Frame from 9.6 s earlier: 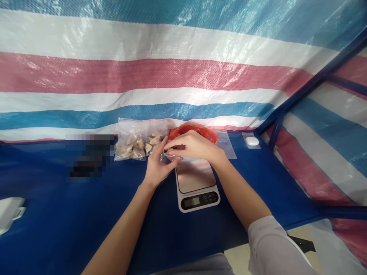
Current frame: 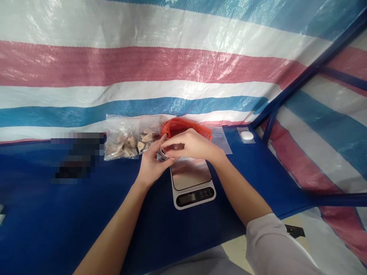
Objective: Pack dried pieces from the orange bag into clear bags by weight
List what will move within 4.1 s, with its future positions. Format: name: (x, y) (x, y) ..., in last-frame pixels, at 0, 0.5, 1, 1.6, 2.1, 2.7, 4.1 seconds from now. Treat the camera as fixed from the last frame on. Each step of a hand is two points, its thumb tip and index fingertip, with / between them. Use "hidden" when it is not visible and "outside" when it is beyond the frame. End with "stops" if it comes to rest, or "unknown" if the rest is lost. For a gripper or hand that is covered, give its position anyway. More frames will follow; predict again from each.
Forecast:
small clear zip bag with a few dried pieces: (162, 154) (164, 151) (162, 167) (161, 163) (185, 159) (192, 161) (190, 158)

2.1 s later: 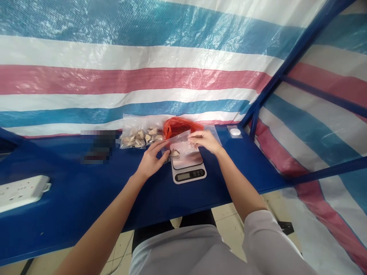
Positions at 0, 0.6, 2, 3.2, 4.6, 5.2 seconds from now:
left hand: (169, 151)/(170, 143) (178, 155)/(177, 148) (164, 158)/(162, 148) (164, 158)/(163, 147) (182, 147)/(183, 142) (183, 130)/(182, 132)
right hand: (188, 140)/(187, 139) (199, 143)/(199, 142) (206, 148)/(204, 142) (207, 148)/(204, 142) (199, 142)/(198, 138) (192, 131)/(189, 129)

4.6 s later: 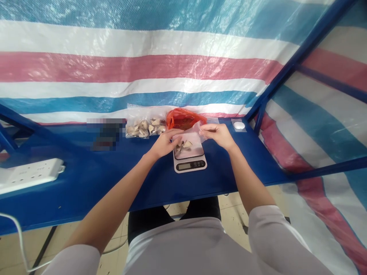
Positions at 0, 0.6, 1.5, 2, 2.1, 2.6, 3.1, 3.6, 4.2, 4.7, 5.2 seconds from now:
small clear zip bag with a few dried pieces: (188, 141) (184, 135) (187, 139) (186, 141) stops
left hand: (183, 137)/(185, 132) (184, 120)/(184, 122) (181, 121)/(180, 125) (178, 124)/(179, 127) (177, 125)/(178, 127) (176, 126)/(175, 128) (175, 126)/(175, 130) (177, 127)/(177, 129) (178, 129)/(177, 131) stops
right hand: (200, 133)/(199, 129) (193, 121)/(190, 119) (193, 120)/(192, 122) (192, 122)/(192, 125) (192, 123)/(192, 125) (191, 123)/(192, 127) (192, 123)/(192, 126) (188, 125)/(190, 127) (187, 126)/(189, 129) (186, 127)/(187, 129) (186, 128)/(186, 130)

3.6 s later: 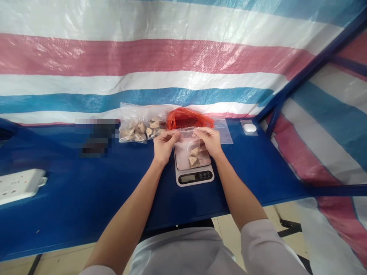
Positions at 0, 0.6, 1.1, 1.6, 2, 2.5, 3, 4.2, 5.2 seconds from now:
left hand: (181, 133)/(180, 134) (182, 135)/(180, 136) (182, 135)/(180, 137) (184, 136)/(181, 135) (187, 136)/(184, 134) (188, 136)/(186, 135) (188, 137)/(185, 137) (185, 136)/(183, 136) (182, 134)/(181, 134)

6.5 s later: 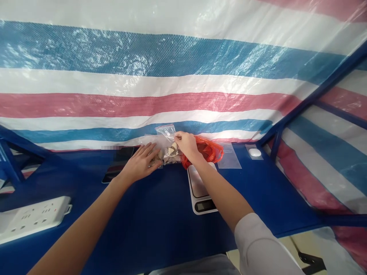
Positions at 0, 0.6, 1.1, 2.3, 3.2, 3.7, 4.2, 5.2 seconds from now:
left hand: (160, 163)/(161, 150) (160, 161)/(161, 148) (160, 161)/(160, 147) (180, 180)/(179, 167) (182, 180)/(179, 167) (182, 180)/(179, 167) (182, 179)/(179, 167) (179, 161)/(183, 148)
right hand: (176, 137)/(173, 137) (167, 154)/(166, 146) (166, 156)/(167, 147) (222, 173)/(219, 165) (222, 174)/(218, 164) (222, 174)/(219, 164) (223, 174)/(219, 165) (222, 168)/(218, 163)

